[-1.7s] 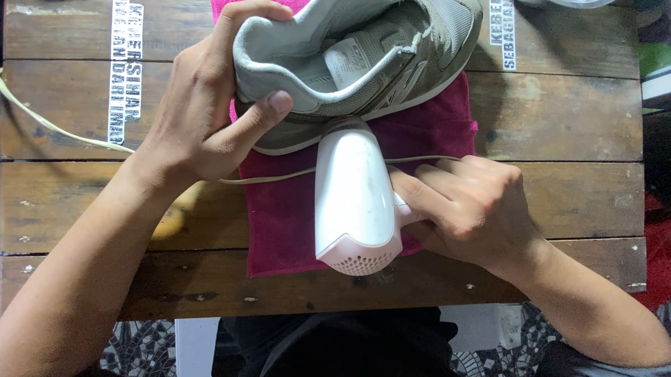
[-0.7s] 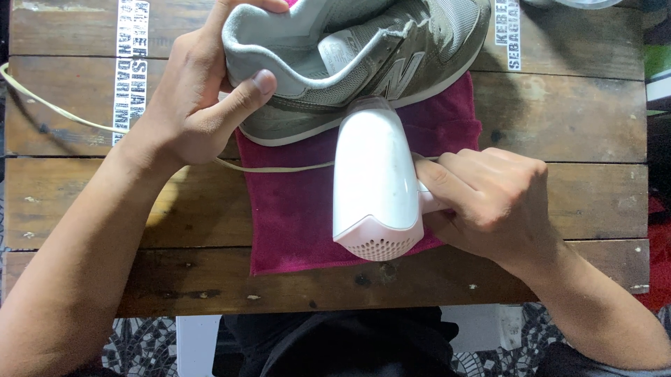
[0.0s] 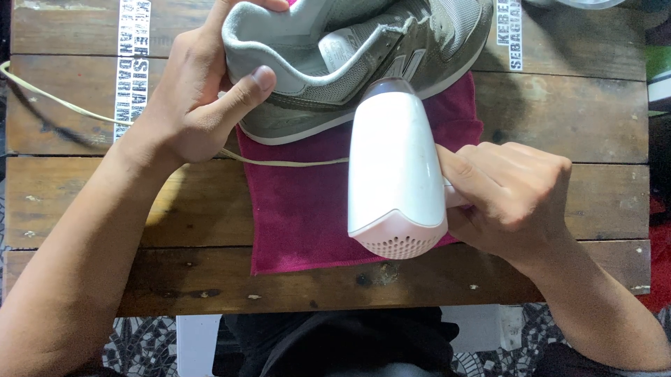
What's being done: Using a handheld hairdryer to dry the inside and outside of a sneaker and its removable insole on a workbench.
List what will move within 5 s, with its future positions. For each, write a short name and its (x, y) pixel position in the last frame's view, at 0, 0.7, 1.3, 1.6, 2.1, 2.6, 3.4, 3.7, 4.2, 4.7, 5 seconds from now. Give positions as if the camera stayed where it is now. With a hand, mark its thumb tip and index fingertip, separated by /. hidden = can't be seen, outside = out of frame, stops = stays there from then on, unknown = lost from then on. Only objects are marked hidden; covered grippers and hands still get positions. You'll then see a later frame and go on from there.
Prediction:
grey New Balance sneaker: (355, 57) (357, 58) (355, 57) (356, 58) (358, 59) (360, 61) (370, 65) stops
white and pink hairdryer: (396, 171) (408, 163) (393, 171) (384, 176) (375, 185) (368, 192) (364, 208) (361, 212) (363, 217) (360, 210) (363, 203)
left hand: (273, 72)/(286, 22) (279, 81)/(289, 23) (274, 75)/(289, 24) (275, 75)/(288, 25) (282, 80)/(291, 27) (290, 86)/(292, 30) (320, 109)/(306, 35) (323, 115)/(308, 37) (324, 119)/(309, 38) (321, 115)/(309, 35) (309, 106)/(299, 31)
right hand: (435, 183)/(426, 153) (441, 196)/(438, 145) (429, 186)/(426, 158) (440, 182)/(428, 177) (418, 187)/(421, 183) (418, 189)/(415, 185) (397, 219)/(394, 181) (398, 212)/(393, 184) (411, 206)/(389, 184) (395, 211)/(394, 184) (406, 197)/(402, 186)

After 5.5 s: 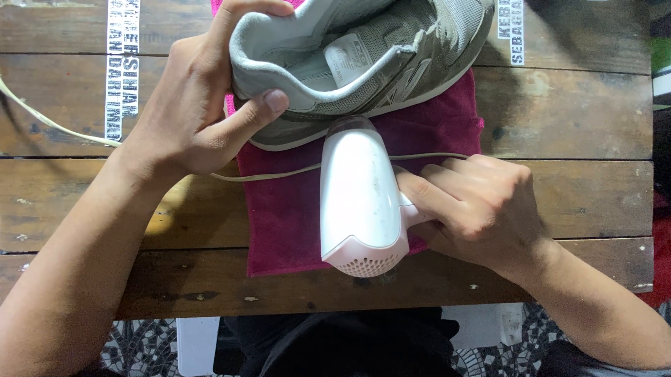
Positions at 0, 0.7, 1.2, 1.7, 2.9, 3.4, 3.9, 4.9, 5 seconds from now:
grey New Balance sneaker: (360, 62) (354, 59) (372, 62) (372, 62) (372, 62) (354, 59) (347, 42) (356, 53) (357, 56)
white and pink hairdryer: (363, 198) (381, 182) (377, 189) (376, 186) (371, 195) (382, 189) (420, 180) (391, 201) (390, 199)
left hand: (287, 96)/(286, 26) (273, 84)/(285, 25) (320, 295)/(231, 60) (403, 278)/(454, 248) (305, 172)/(307, 73) (296, 132)/(271, 22) (300, 96)/outside (309, 86)/(272, 26) (313, 86)/(271, 42)
right hand: (404, 194)/(405, 187) (416, 191)/(421, 181) (413, 192)/(426, 189) (417, 215)/(426, 185) (414, 187)/(423, 190) (423, 188)/(420, 173) (459, 194)/(442, 171) (437, 197)/(418, 178) (429, 201)/(418, 180)

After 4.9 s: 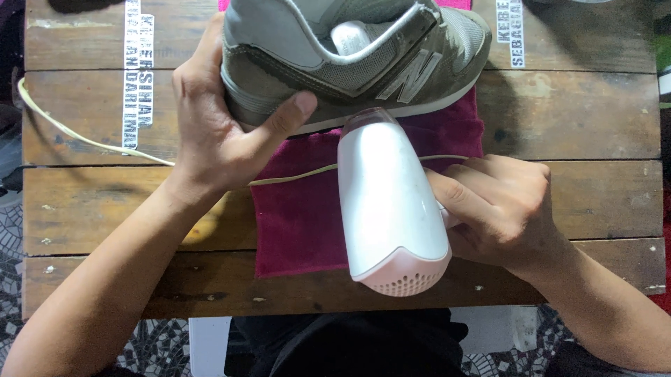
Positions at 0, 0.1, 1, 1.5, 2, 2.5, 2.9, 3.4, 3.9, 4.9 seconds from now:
grey New Balance sneaker: (354, 61) (355, 63) (357, 71) (347, 70) (350, 71) (349, 70) (350, 68) (353, 72) (355, 78) (378, 86)
white and pink hairdryer: (391, 202) (389, 200) (369, 208) (375, 225) (370, 226) (369, 232) (375, 236) (377, 239) (373, 233) (375, 243)
left hand: (309, 94)/(273, 39) (312, 94)/(273, 54) (306, 120)/(280, 46) (289, 108)/(280, 46) (290, 113)/(280, 48) (289, 113)/(278, 50) (291, 115)/(278, 45) (301, 130)/(283, 45) (304, 148)/(284, 49) (320, 45)/(335, 83)
right hand: (435, 197)/(417, 180) (428, 202)/(417, 182) (400, 216)/(404, 196) (422, 208)/(421, 181) (429, 191)/(422, 187) (445, 185)/(422, 182) (452, 189)/(431, 181) (466, 189)/(444, 183) (449, 202)/(440, 186) (438, 227)/(467, 194)

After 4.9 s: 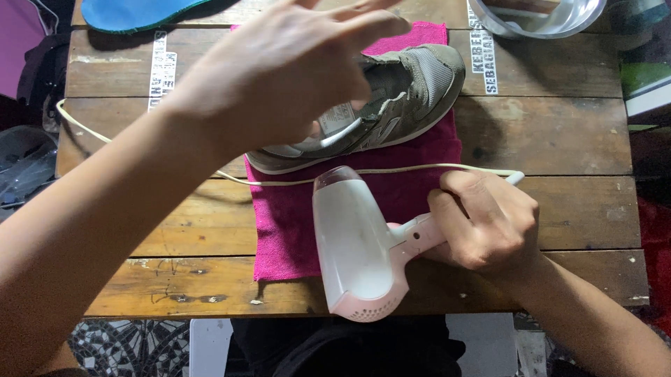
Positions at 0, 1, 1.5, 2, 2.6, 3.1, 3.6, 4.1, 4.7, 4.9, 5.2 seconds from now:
grey New Balance sneaker: (362, 110) hidden hidden (314, 86) (313, 73) (314, 70) (304, 50) (308, 50) (310, 53) stops
white and pink hairdryer: (358, 244) (362, 234) (388, 231) (381, 208) (385, 242) (386, 199) (406, 170) (459, 146) (459, 135) (487, 116) (493, 105)
right hand: (411, 228)/(439, 201) (414, 220)/(453, 200) (451, 187)/(461, 183) (453, 174)/(466, 178) (444, 194)/(454, 179) (446, 169)/(463, 173) (464, 152)/(470, 150) (511, 121)/(510, 137) (505, 104)/(506, 128) (520, 112)/(510, 122) (503, 124)/(519, 143)

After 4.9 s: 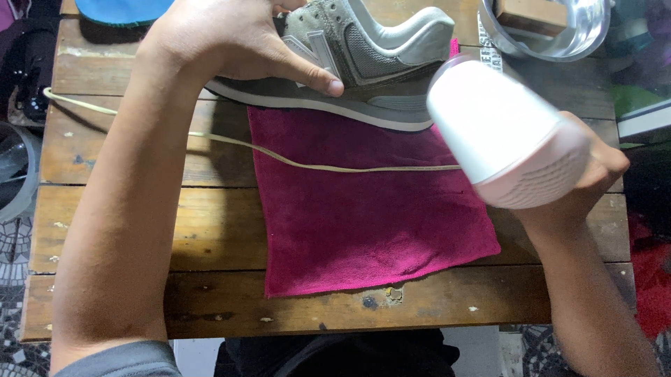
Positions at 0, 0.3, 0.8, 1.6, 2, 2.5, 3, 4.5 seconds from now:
white and pink hairdryer: (505, 134) (507, 122) (485, 124) (472, 132) (484, 129) (492, 126) (450, 139) (454, 162)
left hand: (336, 91)/(310, 44) (342, 96)/(302, 43) (343, 98)/(299, 52) (342, 98)/(299, 55) (343, 98)/(288, 68) (342, 100)/(305, 42) (348, 104)/(313, 24) (341, 121)/(333, 29)
right hand: (539, 132)/(529, 142) (515, 141)/(531, 161) (486, 136)/(524, 167) (496, 133)/(523, 166) (495, 142)/(532, 172) (502, 144)/(530, 171) (485, 136)/(506, 168) (494, 149)/(520, 163)

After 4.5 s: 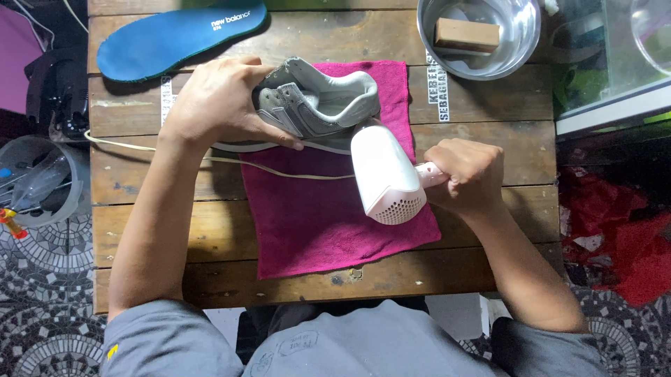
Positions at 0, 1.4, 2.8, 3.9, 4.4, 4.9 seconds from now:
white and pink hairdryer: (387, 174) (373, 208) (384, 185) (394, 170) (383, 182) (384, 182)
left hand: (298, 150)/(290, 76) (308, 153)/(306, 62) (307, 137)/(308, 70) stops
right hand: (413, 165)/(438, 172) (424, 158)/(420, 173) (426, 165)/(430, 174) (421, 169)/(427, 170) (413, 179)/(426, 178) (413, 177)/(426, 179)

